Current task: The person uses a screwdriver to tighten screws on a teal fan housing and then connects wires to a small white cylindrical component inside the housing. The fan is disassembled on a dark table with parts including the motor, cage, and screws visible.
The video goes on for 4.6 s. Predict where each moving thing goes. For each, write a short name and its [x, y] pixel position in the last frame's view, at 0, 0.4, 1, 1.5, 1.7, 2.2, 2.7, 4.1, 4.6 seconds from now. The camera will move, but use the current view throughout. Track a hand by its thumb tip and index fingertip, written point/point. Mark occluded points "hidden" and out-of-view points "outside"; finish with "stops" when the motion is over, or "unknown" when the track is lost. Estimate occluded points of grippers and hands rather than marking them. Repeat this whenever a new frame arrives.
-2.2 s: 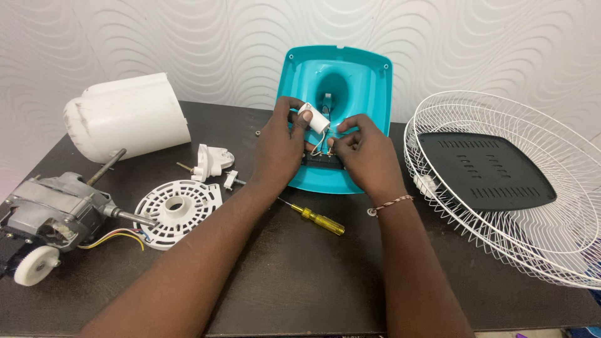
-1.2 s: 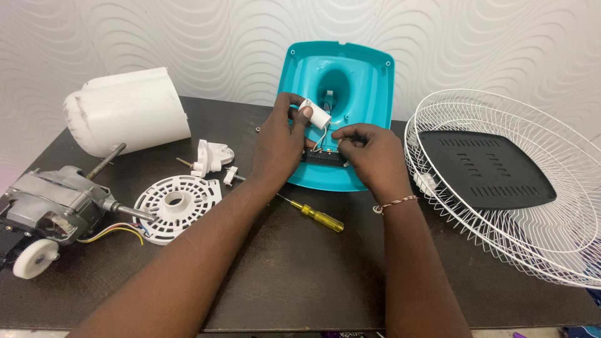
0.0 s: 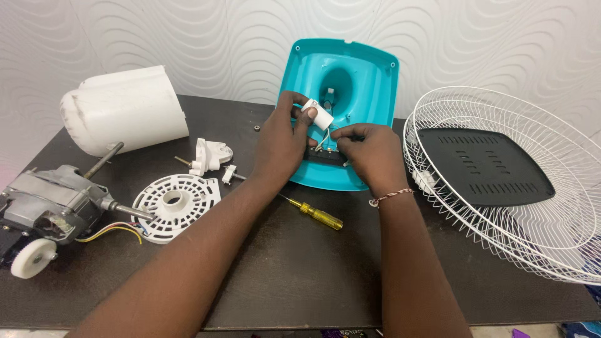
left hand: [313, 111]/[306, 105] [314, 110]/[307, 106] [308, 106]/[303, 105] [312, 107]/[309, 111] [314, 109]/[310, 111] [306, 105]/[304, 107] [306, 105]/[304, 108] [298, 104]/[300, 108] [301, 103]/[300, 106]
right hand: [340, 142]/[336, 135] [340, 140]/[337, 138] [344, 144]/[341, 136] [345, 146]/[345, 138] [343, 152]/[344, 144] [348, 148]/[345, 141] [351, 155]/[352, 146] [345, 141]/[355, 135] [357, 127]/[364, 136]

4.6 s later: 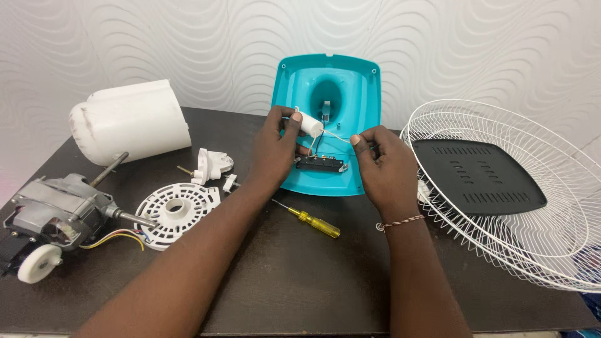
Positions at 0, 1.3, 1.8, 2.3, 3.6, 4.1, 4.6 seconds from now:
white cylindrical capacitor with wires: [309, 125] [310, 124] [315, 126] [320, 129] [325, 131] stops
teal fan housing: [326, 121] [328, 122] [328, 121] [331, 122] [335, 121] stops
left hand: [299, 114]/[298, 117] [298, 114]/[299, 117] [305, 116]/[304, 119] [308, 120]/[308, 121] [313, 120]/[309, 122] [317, 124]/[309, 126] [317, 124]/[309, 127]
right hand: [353, 137]/[359, 145] [366, 142]/[359, 133] [335, 159]/[340, 147] [344, 145]/[342, 145] [339, 150]/[339, 146] stops

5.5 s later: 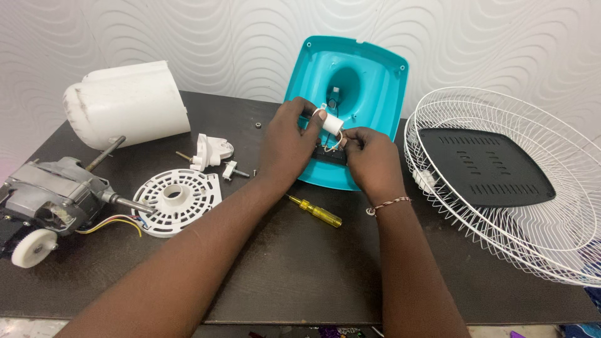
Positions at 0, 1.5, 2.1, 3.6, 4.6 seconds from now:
white cylindrical capacitor with wires: [331, 123] [316, 112] [310, 129] hidden hidden
left hand: [323, 111]/[314, 115] [307, 101]/[305, 103] [312, 127]/[316, 113] [331, 156]/[322, 155] [332, 153]/[325, 151]
right hand: [343, 140]/[344, 138] [348, 141]/[345, 134] [351, 136]/[359, 123] [355, 130]/[365, 117] [349, 143]/[349, 132]

